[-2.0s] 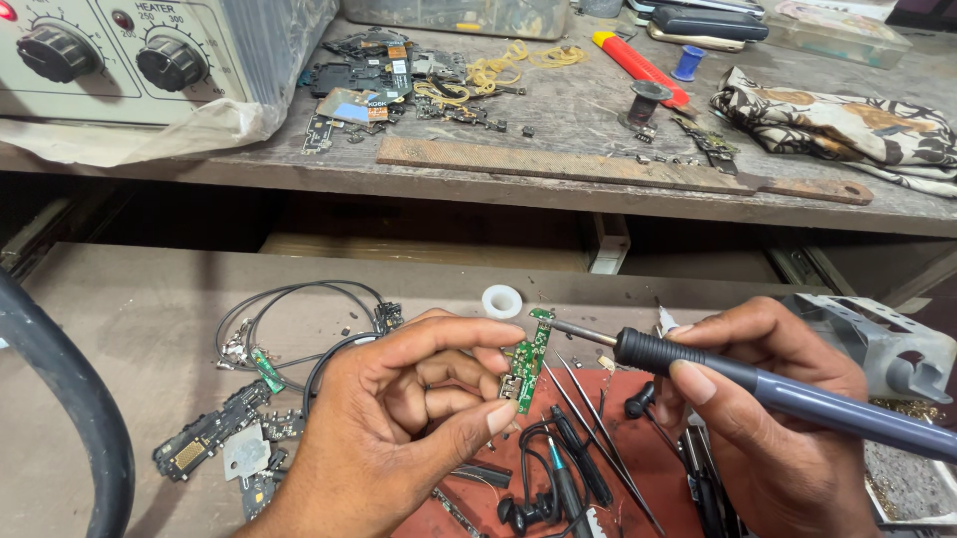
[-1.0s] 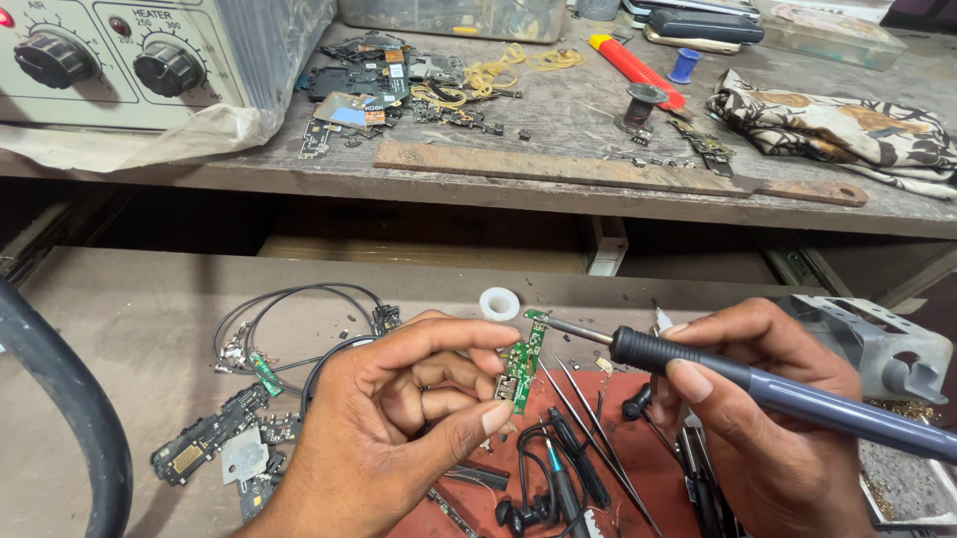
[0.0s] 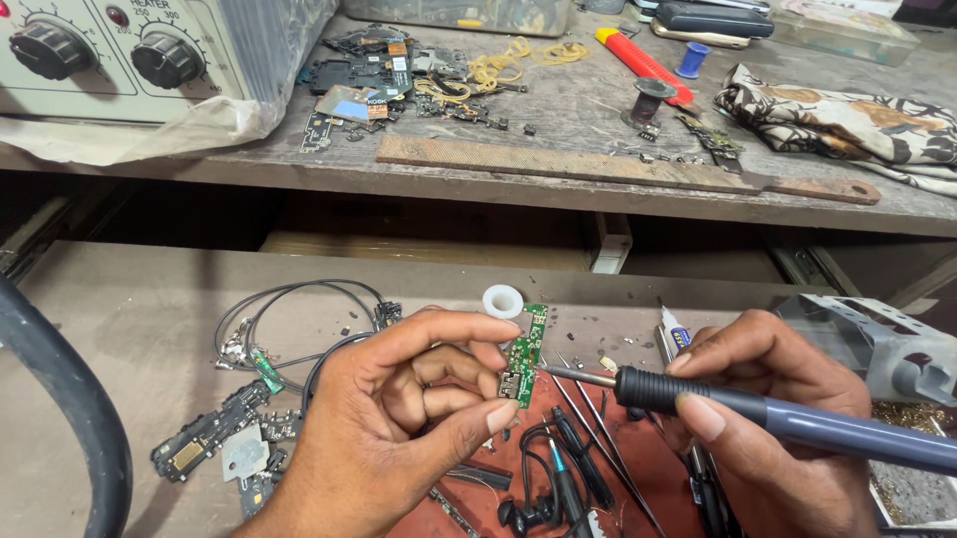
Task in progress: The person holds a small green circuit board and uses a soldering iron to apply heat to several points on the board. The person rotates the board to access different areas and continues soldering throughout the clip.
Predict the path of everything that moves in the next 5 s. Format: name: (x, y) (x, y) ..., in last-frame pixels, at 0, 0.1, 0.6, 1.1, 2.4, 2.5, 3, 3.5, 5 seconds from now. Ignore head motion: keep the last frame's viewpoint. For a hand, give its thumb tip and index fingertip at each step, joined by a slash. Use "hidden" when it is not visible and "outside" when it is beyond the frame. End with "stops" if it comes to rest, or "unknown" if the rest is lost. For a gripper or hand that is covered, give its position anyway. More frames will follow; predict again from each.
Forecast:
left hand: (503, 421)/(513, 336) (503, 421)/(512, 338) (488, 408)/(505, 331) stops
right hand: (698, 406)/(687, 375) (695, 405)/(684, 372) (690, 413)/(681, 386) (682, 406)/(682, 379) (677, 406)/(675, 378) (673, 405)/(678, 374) (685, 411)/(676, 379) (692, 398)/(690, 364) (686, 394)/(678, 367)

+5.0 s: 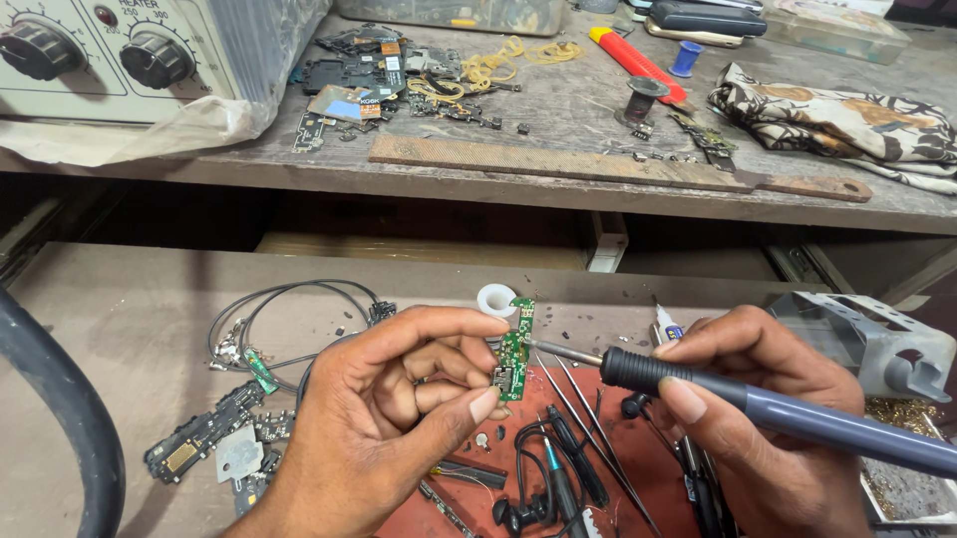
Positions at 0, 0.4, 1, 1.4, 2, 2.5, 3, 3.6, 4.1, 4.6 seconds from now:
right hand: (681, 391)/(674, 364) (678, 405)/(670, 372) (676, 400)/(669, 368) (675, 399)/(666, 369) (667, 400)/(661, 369) (663, 403)/(655, 374) (650, 401)/(648, 372) (659, 395)/(652, 370) (666, 400)/(658, 374) (658, 401)/(654, 375)

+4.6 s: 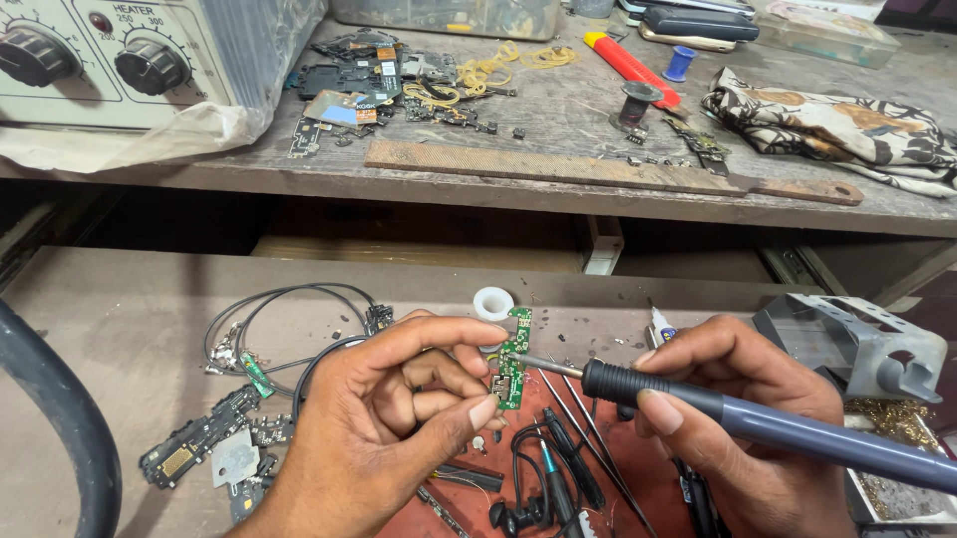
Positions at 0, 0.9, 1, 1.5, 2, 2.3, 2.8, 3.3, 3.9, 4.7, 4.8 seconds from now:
blue-grey soldering iron: (730, 414) (726, 416) (730, 412) (728, 415) (730, 416) (728, 420) (748, 391) (736, 350) (728, 361) (720, 385) (720, 386)
right hand: (654, 402)/(650, 377) (650, 403)/(648, 377) (654, 399)/(652, 373) (653, 403)/(651, 376) (653, 403)/(652, 375) (650, 407)/(649, 379) (700, 371)/(671, 354) (690, 339)/(663, 359) (680, 353)/(654, 351) (646, 398)/(630, 354) (647, 397)/(631, 353)

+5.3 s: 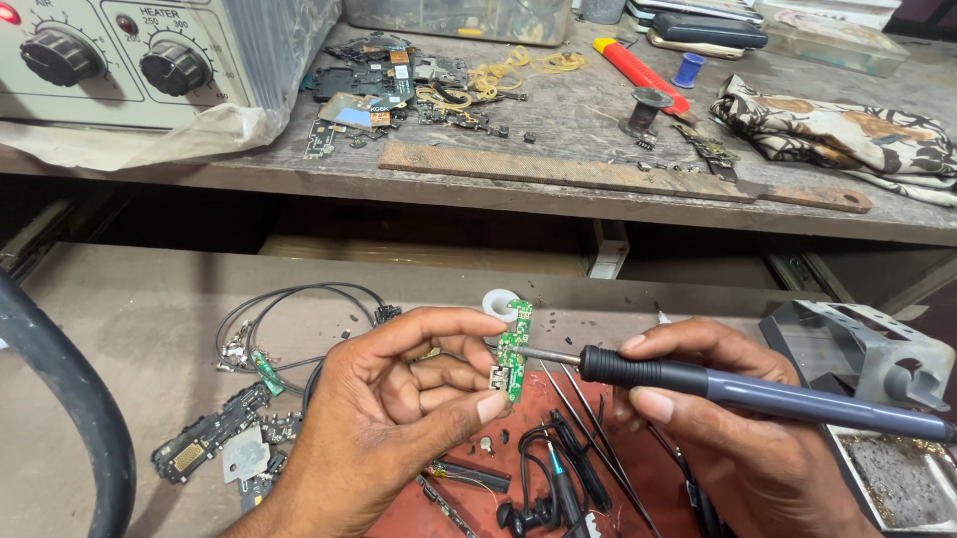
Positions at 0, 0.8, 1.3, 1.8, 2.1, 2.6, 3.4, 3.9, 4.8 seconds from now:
small green circuit board: (511, 351) (510, 359) (516, 352) (524, 367) (522, 369) (517, 371) (523, 372) stops
blue-grey soldering iron: (725, 387) (728, 389) (751, 372) (739, 359) (736, 359) (733, 365) (743, 361) stops
left hand: (493, 413)/(498, 329) (484, 402)/(502, 335) (482, 392)/(491, 343) (486, 399)/(500, 357) (485, 394)/(499, 358) (476, 384)/(494, 354) (478, 385)/(495, 359) (477, 386)/(491, 354) (477, 386)/(482, 354)
right hand: (652, 399)/(635, 354) (653, 400)/(640, 357) (686, 372)/(676, 346) (662, 369)/(654, 346) (657, 368)/(651, 344) (656, 378)/(648, 348) (664, 373)/(654, 342) (661, 379)/(649, 345) (668, 380)/(656, 342)

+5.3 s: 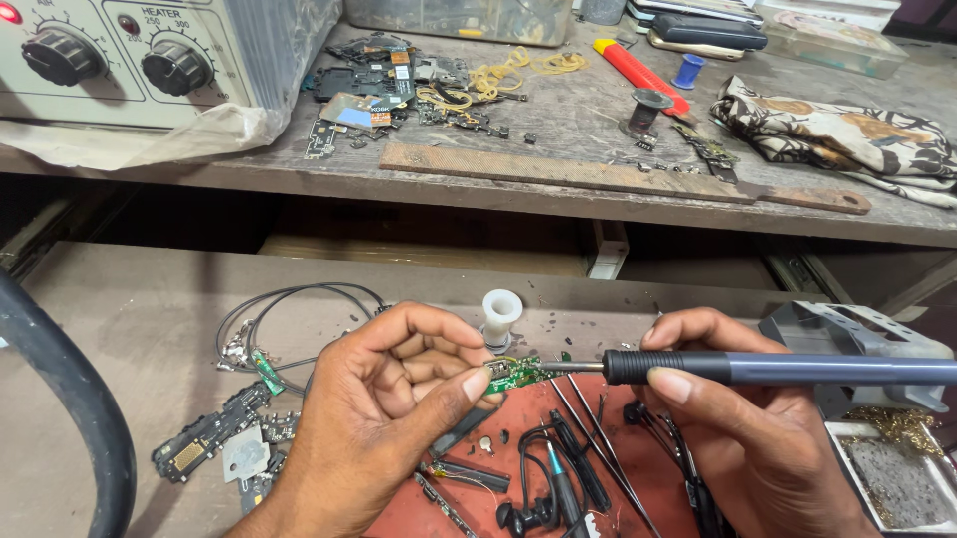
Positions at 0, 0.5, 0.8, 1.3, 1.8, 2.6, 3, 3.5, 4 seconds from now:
left hand: (476, 382)/(478, 346) (477, 382)/(476, 349) (477, 384)/(476, 352) (476, 384)/(475, 350) (475, 384)/(474, 350) (477, 386)/(461, 335) stops

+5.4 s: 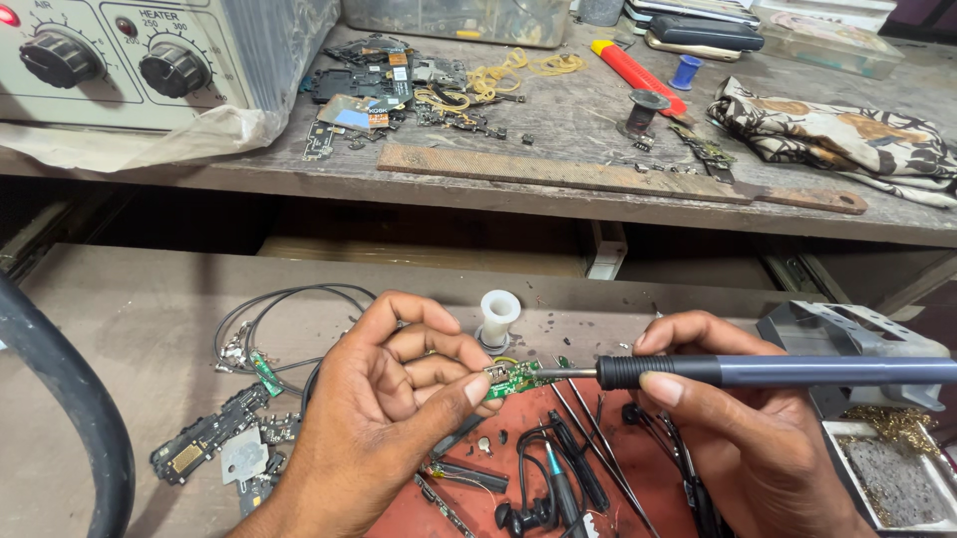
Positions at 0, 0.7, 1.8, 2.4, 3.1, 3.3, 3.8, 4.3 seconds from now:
blue-grey soldering iron: (737, 371) (737, 369) (735, 370) (735, 368) (733, 366) (735, 366) (757, 371) (753, 372)
left hand: (477, 392)/(457, 331) (479, 393)/(458, 332) (480, 393)/(459, 331) (478, 393)/(457, 330) (479, 393)/(458, 332) (478, 392)/(457, 332) (480, 390)/(496, 363) (483, 393)/(498, 365)
right hand: (661, 386)/(650, 350) (661, 384)/(650, 350) (659, 384)/(648, 352) (661, 383)/(648, 353) (658, 380)/(642, 355) (662, 383)/(649, 355) (680, 374)/(664, 350) (685, 368)/(657, 348)

